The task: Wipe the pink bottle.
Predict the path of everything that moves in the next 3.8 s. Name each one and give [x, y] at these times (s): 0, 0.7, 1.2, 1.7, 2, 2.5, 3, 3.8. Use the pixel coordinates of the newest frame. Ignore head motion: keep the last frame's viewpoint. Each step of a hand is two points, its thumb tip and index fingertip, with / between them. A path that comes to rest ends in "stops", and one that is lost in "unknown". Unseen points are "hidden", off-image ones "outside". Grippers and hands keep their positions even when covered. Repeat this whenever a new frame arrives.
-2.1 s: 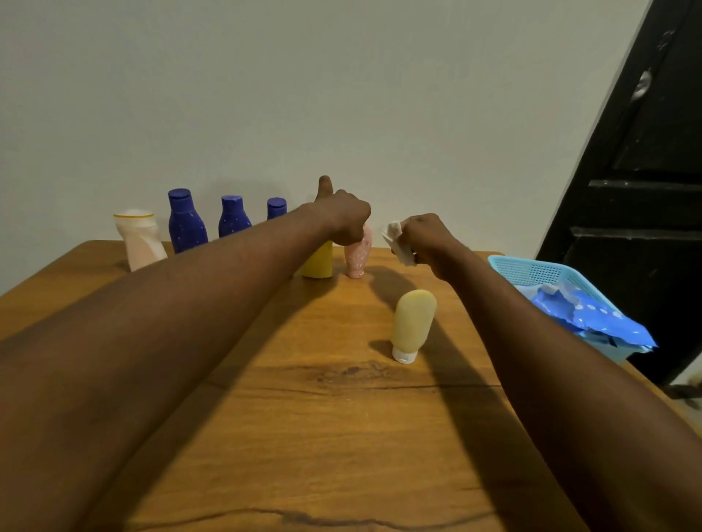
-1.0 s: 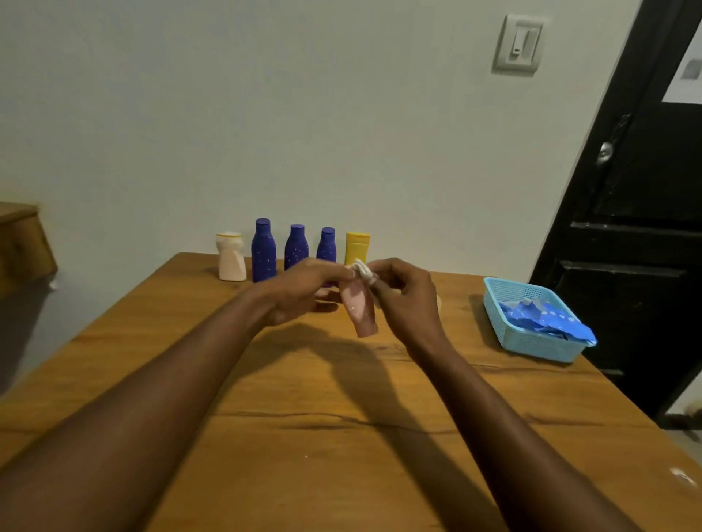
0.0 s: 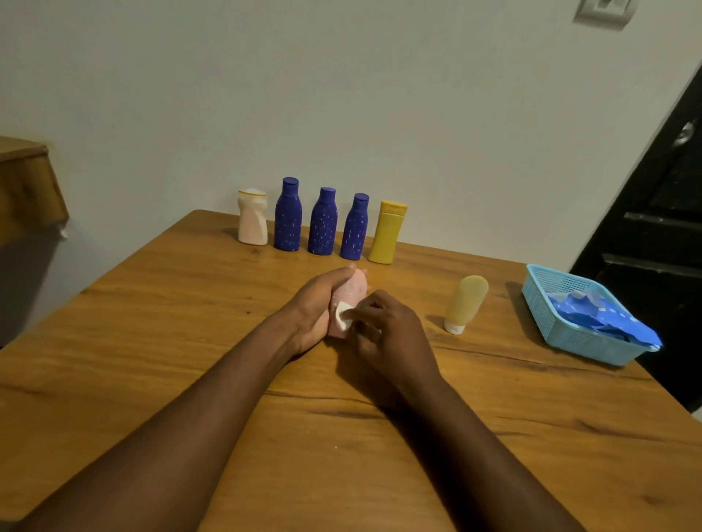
pink squeeze bottle: [348, 302] [353, 304] [354, 301] [366, 314] [356, 303] [358, 307] [356, 300] [364, 308]
white wipe: [343, 315] [350, 305] [340, 316] [374, 274] [356, 308] [377, 290] [379, 293] [378, 284]
left hand: [353, 269]/[370, 275] [353, 272]/[375, 272] [357, 274]/[375, 270] [373, 279]/[383, 279] [359, 272]/[368, 281] [356, 272]/[371, 283] [353, 269]/[359, 272] [376, 271]/[384, 285]
right hand: [352, 329]/[343, 309] [356, 321]/[350, 302] [343, 329]/[338, 318] [385, 278]/[380, 271] [361, 313]/[358, 304] [381, 296]/[380, 283] [381, 293]/[380, 282] [387, 294]/[381, 279]

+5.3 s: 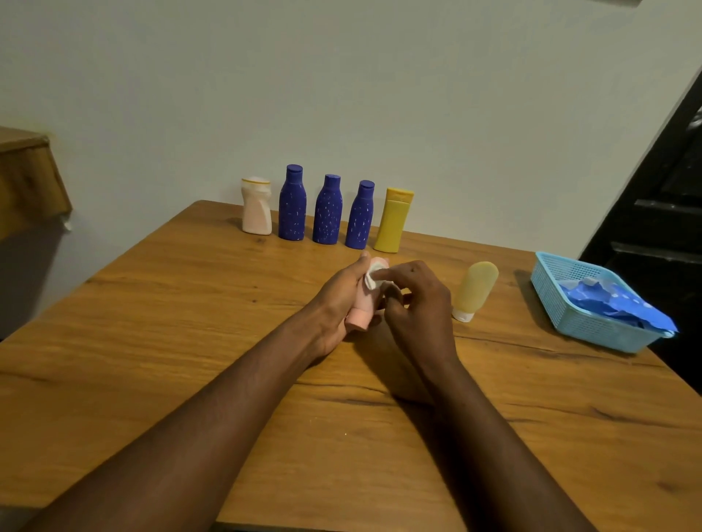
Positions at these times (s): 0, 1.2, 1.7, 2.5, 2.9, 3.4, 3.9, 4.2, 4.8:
pink squeeze bottle: [366, 294] [372, 296] [365, 292] [371, 278] [350, 267] [356, 266] [362, 256] [361, 261] [369, 269]
white wipe: [373, 276] [375, 291] [370, 287] [387, 293] [356, 293] [372, 309] [373, 296] [370, 307] [390, 276]
left hand: [366, 255]/[385, 268] [372, 263]/[386, 261] [380, 263]/[384, 270] [377, 257]/[380, 247] [347, 243]/[346, 240] [350, 246]/[351, 243] [362, 237]/[344, 223] [360, 240]/[339, 224] [364, 251]/[352, 236]
right hand: [387, 291]/[375, 271] [385, 290]/[374, 287] [381, 294]/[373, 282] [393, 286]/[375, 277] [371, 307]/[358, 286] [383, 301]/[371, 295] [374, 306]/[373, 300] [377, 306]/[373, 296] [394, 291]/[384, 280]

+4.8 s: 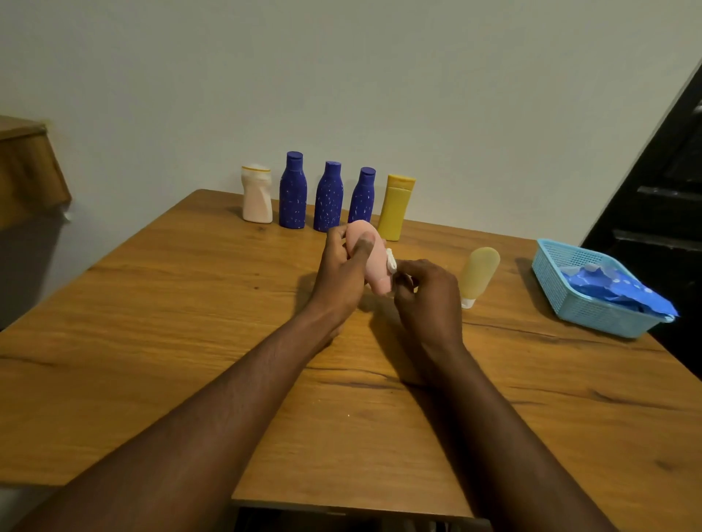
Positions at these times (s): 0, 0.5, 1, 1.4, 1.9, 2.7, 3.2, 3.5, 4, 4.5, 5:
pink squeeze bottle: [371, 256] [371, 247] [385, 247] [389, 247] [377, 249] [393, 278] [386, 280] [391, 283] [390, 276] [410, 275] [435, 267]
white wipe: [392, 262] [377, 283] [388, 279] [389, 280] [394, 282] [420, 264] [403, 301] [415, 269] [415, 278] [450, 272] [485, 293]
left hand: [366, 237]/[354, 222] [363, 227]/[352, 217] [385, 235]/[373, 212] [389, 237]/[375, 212] [379, 239]/[366, 216] [404, 269]/[398, 242] [394, 272]/[386, 244] [399, 277]/[392, 247] [398, 271]/[386, 240] [421, 271]/[411, 238] [447, 262]/[435, 229]
right hand: [396, 277]/[386, 266] [378, 294]/[365, 272] [388, 290]/[374, 273] [389, 293]/[383, 280] [400, 272]/[394, 265] [422, 256]/[422, 239] [403, 290]/[393, 294] [413, 267]/[408, 253] [417, 278]/[409, 258] [456, 269]/[440, 255] [466, 288]/[453, 259]

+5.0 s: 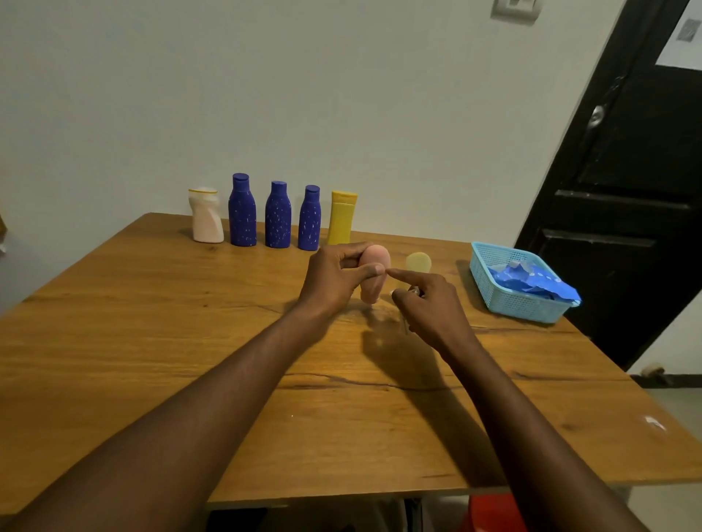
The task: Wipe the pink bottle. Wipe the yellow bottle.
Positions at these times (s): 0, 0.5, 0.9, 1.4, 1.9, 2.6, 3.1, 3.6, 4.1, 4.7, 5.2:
tall bright yellow bottle: [341, 219] [341, 219] [341, 219] [341, 219] [341, 219] [341, 219] [340, 219] [335, 213] [310, 276] [300, 298] [285, 282]
white wipe: [414, 293] [404, 324] [405, 330] [406, 331] [413, 322] [378, 178] [374, 192] [371, 175] [342, 221] [342, 274] [342, 255]
left hand: [380, 268]/[369, 239] [381, 273]/[370, 245] [385, 271]/[375, 241] [384, 272]/[375, 240] [386, 270]/[368, 237] [340, 192]/[338, 169] [350, 199]/[344, 188] [345, 183]/[338, 181] [321, 233]/[320, 236] [311, 300]/[285, 241] [292, 276]/[290, 266]
right hand: [397, 290]/[386, 264] [396, 292]/[390, 265] [391, 297]/[389, 271] [392, 296]/[391, 270] [407, 293]/[401, 268] [373, 162]/[375, 169] [374, 181]/[373, 184] [370, 157]/[371, 166] [339, 220]/[335, 218] [345, 263]/[340, 262] [344, 242]/[353, 236]

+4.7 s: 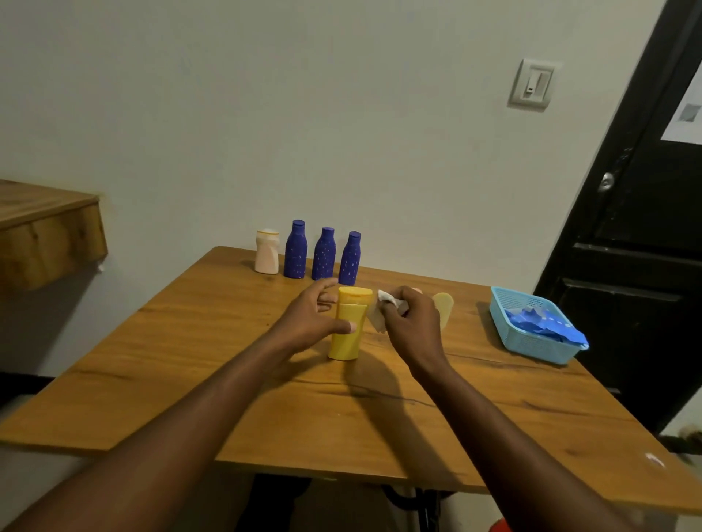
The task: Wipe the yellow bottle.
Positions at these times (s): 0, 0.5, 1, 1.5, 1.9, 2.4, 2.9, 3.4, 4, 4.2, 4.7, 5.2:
tall bright yellow bottle: [349, 322] [337, 310] [324, 316] [327, 318] [329, 319] [330, 314] [322, 302] [328, 309] stops
white wipe: [383, 306] [383, 291] [336, 287] [336, 296] [340, 294] [336, 301] [310, 315] [335, 285] [321, 308] [324, 304] [332, 298] [322, 305]
left hand: [357, 324]/[338, 278] [342, 305]/[339, 297] [333, 303]/[334, 301] [336, 310]/[334, 301] [337, 311]/[337, 303] [338, 306]/[335, 299] [303, 277]/[329, 290] [305, 277]/[334, 295] [298, 273]/[334, 295] [304, 275]/[338, 296] [305, 277]/[337, 297] [319, 293]/[334, 302]
right hand: [386, 297]/[382, 297] [385, 281]/[392, 277] [335, 297]/[336, 282] [342, 307]/[338, 289] [345, 308]/[342, 292] [342, 303]/[340, 297] [319, 321]/[311, 313] [342, 301]/[341, 283] [329, 307]/[329, 294] [332, 306]/[332, 295] [342, 305]/[336, 296] [332, 314]/[326, 303]

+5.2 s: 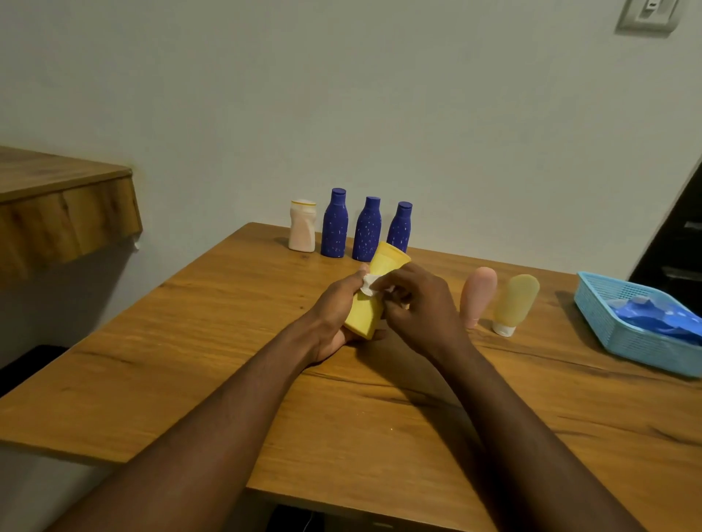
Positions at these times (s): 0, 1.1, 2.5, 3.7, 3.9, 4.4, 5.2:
tall bright yellow bottle: [375, 291] [360, 286] [373, 310] [373, 301] [374, 310] [357, 284] [359, 285]
white wipe: [369, 285] [356, 303] [386, 272] [400, 279] [391, 270] [344, 305] [343, 308]
left hand: [363, 270]/[382, 282] [345, 263]/[353, 254] [382, 276]/[390, 296] [377, 273]/[386, 289] [384, 275]/[391, 291] [358, 265]/[377, 285] [361, 265]/[376, 282]
right hand: [381, 296]/[373, 282] [358, 307]/[360, 303] [394, 273]/[393, 260] [407, 272]/[403, 266] [399, 270]/[397, 260] [351, 317]/[345, 299] [351, 311]/[343, 301]

